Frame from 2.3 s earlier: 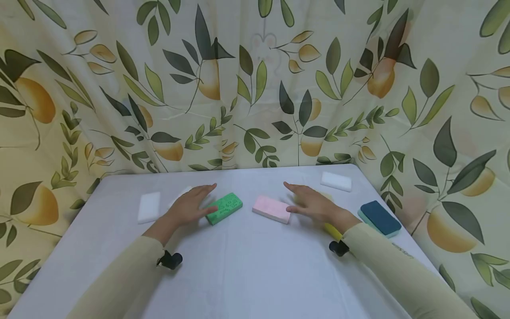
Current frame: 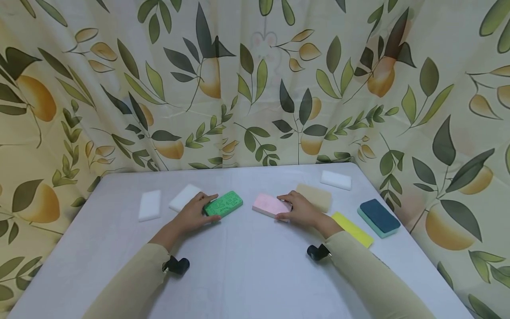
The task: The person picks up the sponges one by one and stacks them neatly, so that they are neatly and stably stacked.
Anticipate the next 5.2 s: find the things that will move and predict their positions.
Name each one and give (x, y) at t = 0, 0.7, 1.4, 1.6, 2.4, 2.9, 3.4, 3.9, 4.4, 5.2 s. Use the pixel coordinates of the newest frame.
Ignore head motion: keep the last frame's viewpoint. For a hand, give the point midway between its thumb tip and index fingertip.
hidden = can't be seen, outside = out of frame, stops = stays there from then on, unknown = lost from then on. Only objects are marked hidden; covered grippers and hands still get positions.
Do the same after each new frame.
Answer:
green sponge: (223, 206) (223, 205) (223, 208) (223, 209) (229, 217) (238, 222) (247, 226) stops
left hand: (229, 206) (230, 208) (228, 210) (229, 211) (233, 219) (242, 223) (251, 227) stops

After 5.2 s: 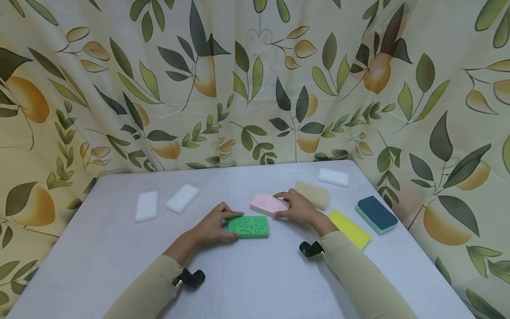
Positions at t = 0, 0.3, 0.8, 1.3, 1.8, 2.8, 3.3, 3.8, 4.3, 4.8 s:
pink sponge: (269, 206) (270, 205) (269, 205) (269, 206) (270, 207) (263, 212) (257, 216) (254, 221) (252, 221) (249, 222)
right hand: (282, 206) (282, 205) (283, 206) (283, 207) (283, 207) (277, 213) (270, 217) (266, 220) (264, 221) (262, 222)

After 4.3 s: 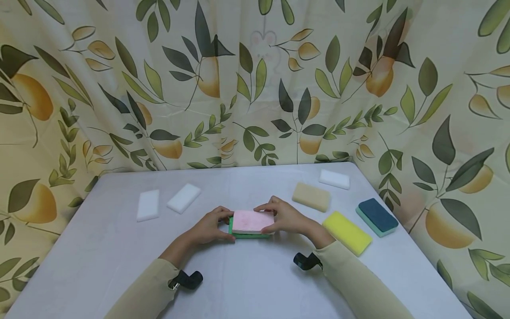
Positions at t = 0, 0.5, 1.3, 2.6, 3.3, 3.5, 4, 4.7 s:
right hand: (266, 222) (263, 222) (262, 222) (262, 222) (263, 223) (263, 223) (264, 222) (278, 213)

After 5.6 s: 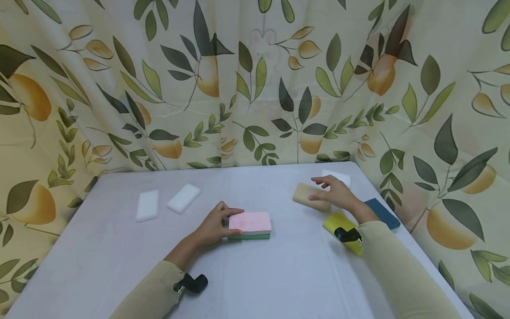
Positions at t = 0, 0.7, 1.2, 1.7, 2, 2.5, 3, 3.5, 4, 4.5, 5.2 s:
beige sponge: (311, 197) (311, 197) (311, 197) (311, 196) (309, 195) (303, 195) (296, 195) (288, 198) (282, 200) (277, 206) (264, 211)
right hand: (319, 187) (324, 195) (322, 195) (322, 195) (320, 194) (314, 193) (306, 194) (297, 197) (293, 199) (287, 205) (275, 210)

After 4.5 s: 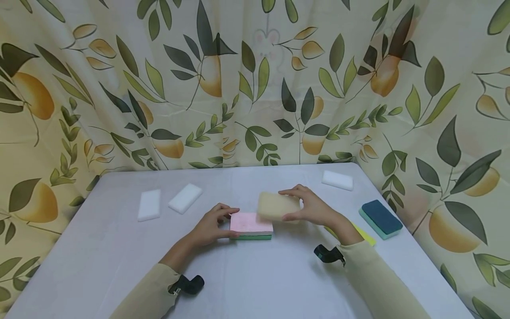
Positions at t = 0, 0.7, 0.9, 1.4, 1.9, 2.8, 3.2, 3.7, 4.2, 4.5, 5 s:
pink sponge: (251, 223) (246, 225) (241, 225) (248, 233) (250, 233) (250, 234) hidden hidden hidden hidden hidden
beige sponge: (279, 206) (266, 211) (263, 212) (257, 215) (252, 216) stops
right hand: (289, 205) (277, 210) (274, 211) (268, 214) (264, 214) unknown

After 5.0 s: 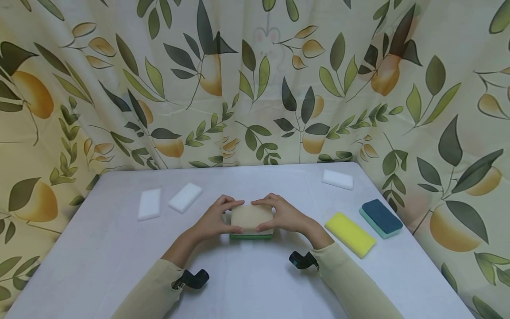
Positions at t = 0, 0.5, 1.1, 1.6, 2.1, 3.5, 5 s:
right hand: (262, 216) (265, 216) (272, 215) (289, 212) (321, 212) (363, 233) (357, 234)

